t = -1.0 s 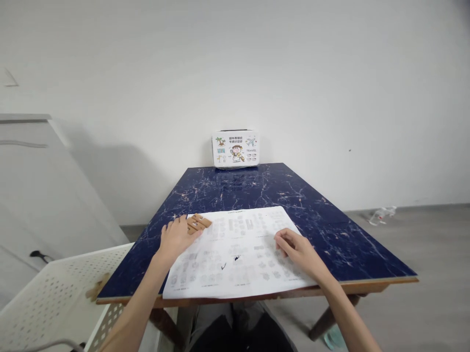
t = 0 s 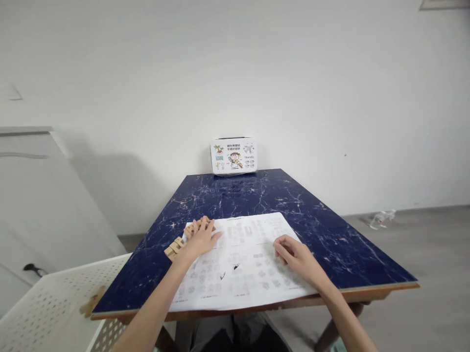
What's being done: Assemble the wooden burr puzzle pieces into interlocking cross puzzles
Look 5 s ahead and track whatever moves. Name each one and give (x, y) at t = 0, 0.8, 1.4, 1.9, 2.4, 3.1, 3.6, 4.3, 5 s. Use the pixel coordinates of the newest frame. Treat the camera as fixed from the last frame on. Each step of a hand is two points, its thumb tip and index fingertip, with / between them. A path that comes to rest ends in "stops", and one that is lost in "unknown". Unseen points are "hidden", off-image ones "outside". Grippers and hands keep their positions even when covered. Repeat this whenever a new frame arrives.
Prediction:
flat wooden piece with closed slot: (189, 231) (222, 239) (234, 247) (242, 254) (240, 254) (238, 256) (235, 250) (215, 234) (221, 243)
flat wooden piece with C-shaped notch: (198, 226) (231, 235) (245, 245) (250, 252) stops
flat notched wooden piece marked 3: (208, 223) (241, 235) (260, 249) (259, 248) (263, 249) (263, 249) (268, 244) (232, 251) (238, 261)
left hand: (221, 232)/(214, 220) (255, 252)/(252, 235) (274, 272)/(263, 237) (257, 270)/(246, 233) (250, 271)/(241, 236) (247, 273)/(239, 235) (244, 266)/(233, 229) (197, 227)/(215, 219) (212, 247)/(225, 228)
right hand: (275, 244)/(278, 253) (274, 244)/(277, 252) (269, 247)/(268, 246) (265, 263)/(259, 251) (267, 264)/(261, 247) (264, 262)/(265, 252) (269, 258)/(269, 249) (237, 253)/(237, 251) (242, 258)/(241, 256)

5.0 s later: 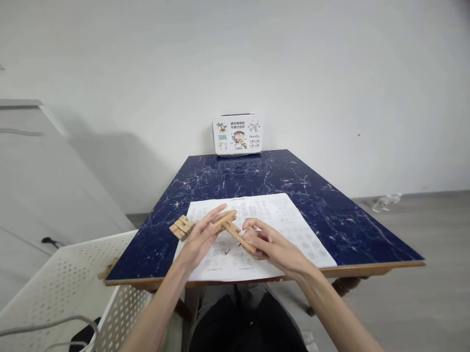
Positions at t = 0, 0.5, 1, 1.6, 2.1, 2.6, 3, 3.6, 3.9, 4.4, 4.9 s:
flat wooden piece with closed slot: (223, 220) (227, 223) (233, 231) (227, 231) (226, 234) (234, 246) (234, 258) (246, 261) (276, 232) (278, 227) hidden
flat wooden piece with C-shaped notch: (252, 227) (252, 227) (252, 227) (252, 227) (252, 227) (252, 227) (252, 227) (252, 227) (252, 227) (247, 220) (286, 220)
flat notched wooden piece marked 3: (240, 238) (243, 241) (241, 244) (238, 242) (235, 241) (227, 242) (228, 251) (238, 255) (269, 227) stops
left hand: (214, 224)/(227, 206) (218, 231)/(230, 208) (222, 239)/(235, 212) (218, 243)/(230, 213) (222, 257)/(228, 218) (229, 279)/(234, 226) (229, 299)/(237, 232) (243, 312)/(244, 228) (250, 254)/(253, 215) (255, 237)/(247, 204) (295, 245)/(283, 195)
right hand: (245, 234)/(244, 233) (249, 238)/(250, 239) (245, 240)/(248, 240) (244, 235)/(247, 237) (244, 238)/(244, 249) (241, 245)/(243, 260) (240, 254)/(242, 270) (251, 258)/(251, 273) (279, 233)/(277, 245) (283, 230)/(278, 232) (282, 235)/(279, 235)

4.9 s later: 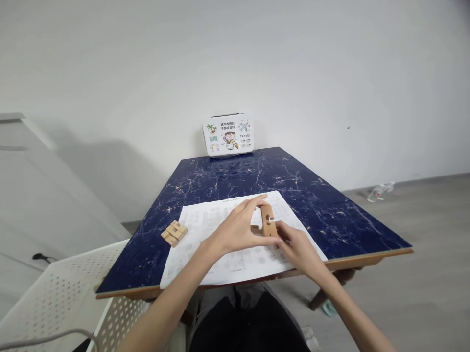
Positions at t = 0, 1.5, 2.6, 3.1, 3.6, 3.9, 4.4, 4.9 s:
flat wooden piece with closed slot: hidden (263, 227) (272, 210) (287, 193) stops
flat wooden piece with C-shaped notch: (269, 221) (263, 230) (274, 211) (287, 193) stops
flat notched wooden piece marked 3: (258, 229) (267, 229) (276, 211) (289, 193) stops
pale E-shaped wooden block: (170, 239) (170, 239) (174, 240) (171, 239) (174, 237) (214, 244) (233, 242) (230, 241)
pale C-shaped wooden block: (175, 233) (175, 233) (177, 234) (176, 234) (178, 232) (219, 238) (240, 241) (237, 241)
pale C-shaped wooden block: (180, 228) (180, 228) (182, 230) (181, 229) (183, 228) (224, 235) (248, 239) (246, 238)
left hand: (283, 245)/(270, 195) (274, 254)/(269, 212) (192, 234)/(185, 219) (185, 238)/(173, 221) (189, 234)/(177, 219) (228, 246)/(218, 220) (250, 258)/(240, 224) (238, 257)/(231, 229)
right hand: (273, 235)/(269, 235) (273, 234)/(269, 231) (285, 207)/(285, 210) (297, 191)/(298, 193) (277, 218)/(278, 213) (263, 231)/(263, 232) (263, 231)/(263, 236) (251, 247)/(249, 240)

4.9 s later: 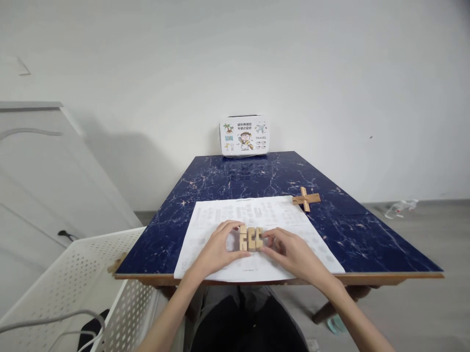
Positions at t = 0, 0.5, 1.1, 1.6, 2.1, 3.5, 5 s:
pale E-shaped wooden block: (243, 239) (240, 236) (239, 236) (240, 242) (242, 243) (233, 235) (233, 239)
pale C-shaped wooden block: (251, 239) (251, 240) (251, 240) hidden hidden (250, 238) (246, 226)
pale C-shaped wooden block: (259, 238) (266, 228) (251, 231) (242, 236) (242, 236) (231, 230) (229, 238)
left hand: (251, 255)/(245, 227) (248, 252)/(243, 223) (248, 251)/(243, 223) (250, 252)/(245, 226) (251, 257)/(246, 227) (243, 243)/(234, 220) (242, 245)/(239, 230)
right hand: (264, 247)/(262, 240) (268, 234)/(267, 235) (259, 230)/(261, 236) (246, 241)/(241, 239) (250, 239)/(247, 231) (253, 250)/(252, 239) (247, 240)/(247, 231)

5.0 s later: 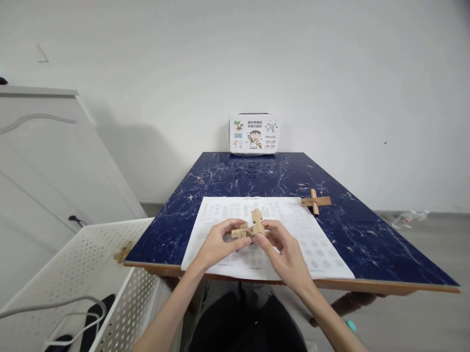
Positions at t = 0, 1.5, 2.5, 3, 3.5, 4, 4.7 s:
pale E-shaped wooden block: (245, 234) (245, 231) (247, 235) (249, 237) (249, 238) (260, 239) (330, 223)
pale C-shaped wooden block: (257, 222) (274, 231) (253, 231) (255, 232) (253, 237) (260, 238) (331, 223)
pale C-shaped wooden block: (240, 233) (245, 227) (244, 229) (244, 230) (245, 233) (256, 238) (329, 224)
left hand: (251, 241)/(247, 226) (253, 246)/(247, 218) (253, 248)/(248, 220) (256, 255)/(250, 222) (255, 256)/(251, 222) (259, 261)/(256, 221) (247, 238)/(248, 228)
right hand: (258, 236)/(258, 227) (282, 232)/(277, 243) (257, 241)/(253, 242) (258, 231)/(244, 238) (256, 228)/(258, 248) (269, 232)/(275, 252) (338, 230)/(349, 229)

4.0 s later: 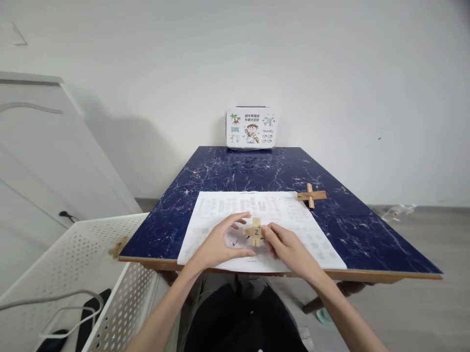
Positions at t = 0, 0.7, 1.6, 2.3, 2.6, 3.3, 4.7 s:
pale E-shaped wooden block: (256, 233) (325, 216) stops
pale C-shaped wooden block: (256, 232) (325, 216) stops
pale C-shaped wooden block: (252, 232) (324, 217) stops
left hand: (255, 254)/(252, 215) (243, 232)/(244, 222) (185, 218)/(186, 211) (183, 221)/(187, 216) stops
right hand: (265, 226)/(271, 245) (332, 223)/(342, 222) (297, 228)/(297, 234) stops

